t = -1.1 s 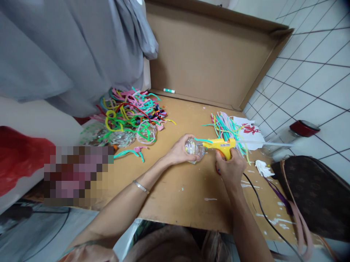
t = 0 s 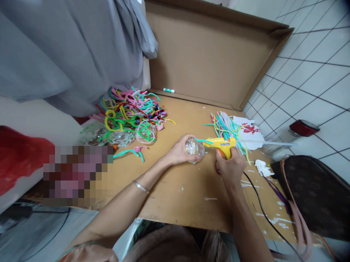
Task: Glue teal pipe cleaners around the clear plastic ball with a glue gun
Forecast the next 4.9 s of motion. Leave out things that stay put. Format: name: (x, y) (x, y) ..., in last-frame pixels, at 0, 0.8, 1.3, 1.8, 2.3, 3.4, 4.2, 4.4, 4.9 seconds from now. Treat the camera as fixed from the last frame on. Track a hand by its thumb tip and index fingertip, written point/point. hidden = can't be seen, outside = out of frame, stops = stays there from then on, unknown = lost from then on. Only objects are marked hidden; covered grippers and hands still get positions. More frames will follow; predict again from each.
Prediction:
yellow glue gun: (223, 146) (224, 146) (223, 146) (223, 146) (224, 146) (229, 161) stops
right hand: (219, 150)/(227, 158) (220, 151)/(228, 159) (219, 152)/(228, 160) (219, 151)/(228, 159) (219, 151)/(227, 159) (203, 143)/(197, 141) (201, 145)/(200, 142) (203, 143)/(202, 141) (204, 145)/(198, 143)

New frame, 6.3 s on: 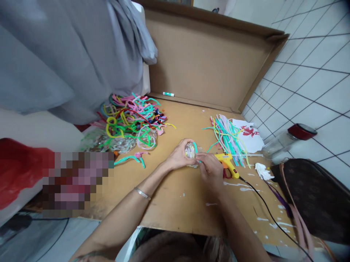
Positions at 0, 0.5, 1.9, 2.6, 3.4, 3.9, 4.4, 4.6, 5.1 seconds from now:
clear plastic ball: (192, 153) (192, 153) (196, 159) (192, 150) (189, 147) (195, 153) stops
yellow glue gun: (227, 162) (227, 162) (227, 162) (219, 158) (225, 153) (230, 149) (226, 150) stops
teal pipe cleaner: (195, 147) (195, 148) (202, 152) (193, 154) (190, 151) (196, 143) stops
left hand: (196, 162)/(194, 143) (196, 162)/(193, 140) (198, 168)/(199, 148) (193, 154)/(189, 139) (191, 150)/(186, 135) (197, 159)/(194, 142) stops
right hand: (202, 162)/(195, 160) (203, 161)/(194, 160) (205, 154)/(203, 152) (221, 152)/(225, 154) (223, 156)/(231, 158) (223, 153)/(232, 154) (223, 155)/(230, 157) stops

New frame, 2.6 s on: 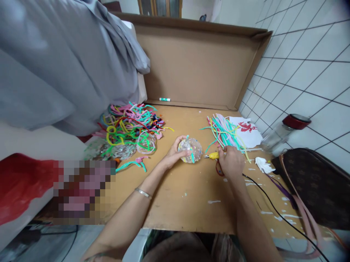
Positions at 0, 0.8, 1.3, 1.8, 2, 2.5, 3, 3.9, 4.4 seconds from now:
yellow glue gun: (217, 155) (224, 150) (227, 145) (223, 147) stops
teal pipe cleaner: (191, 154) (188, 151) (193, 142) stops
left hand: (191, 153)/(187, 139) (188, 149)/(183, 136) (196, 158)/(191, 142) (196, 160)/(193, 144) stops
right hand: (219, 149)/(223, 151) (222, 153)/(230, 155) (220, 150)/(229, 150) (220, 152)/(227, 153) stops

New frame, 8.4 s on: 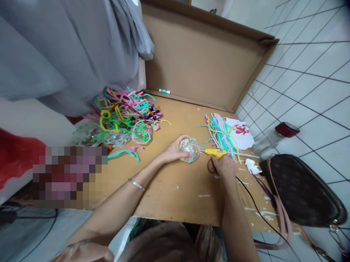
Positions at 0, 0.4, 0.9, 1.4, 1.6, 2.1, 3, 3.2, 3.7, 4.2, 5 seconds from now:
yellow glue gun: (217, 153) (223, 160) stops
right hand: (214, 156)/(222, 159) (205, 146)/(201, 144) (198, 144)/(195, 146) (196, 148)/(193, 149) (196, 148)/(193, 149) (196, 150)/(192, 150) stops

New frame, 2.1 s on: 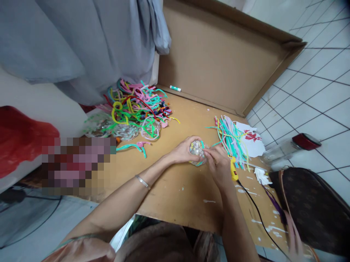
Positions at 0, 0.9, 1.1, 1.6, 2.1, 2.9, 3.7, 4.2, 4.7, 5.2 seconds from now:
teal pipe cleaner: (202, 145) (202, 145) (202, 146) (202, 146) (202, 147) (201, 149) (202, 151) stops
right hand: (207, 153)/(201, 152) (205, 156)/(202, 150) (205, 156)/(201, 150) (206, 154)/(202, 149) (205, 154)/(201, 149) (205, 154)/(201, 150) (206, 153)/(201, 150) (213, 151)/(210, 152) (209, 152)/(203, 149) (208, 154)/(202, 148)

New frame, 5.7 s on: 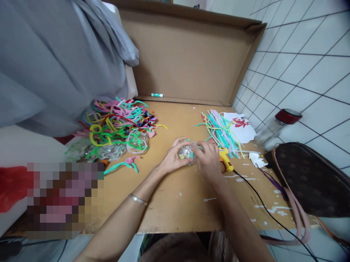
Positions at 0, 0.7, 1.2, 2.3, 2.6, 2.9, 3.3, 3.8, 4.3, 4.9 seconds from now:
yellow glue gun: (225, 157) (214, 151) (219, 149) (213, 146) stops
teal pipe cleaner: (191, 153) (186, 147) (186, 146) (189, 149) stops
left hand: (194, 160)/(192, 145) (188, 152)/(185, 140) (188, 152)/(185, 139) (191, 156)/(189, 142) stops
right hand: (198, 153)/(190, 148) (217, 148)/(222, 150) (218, 151)/(225, 154) (212, 150)/(218, 152) stops

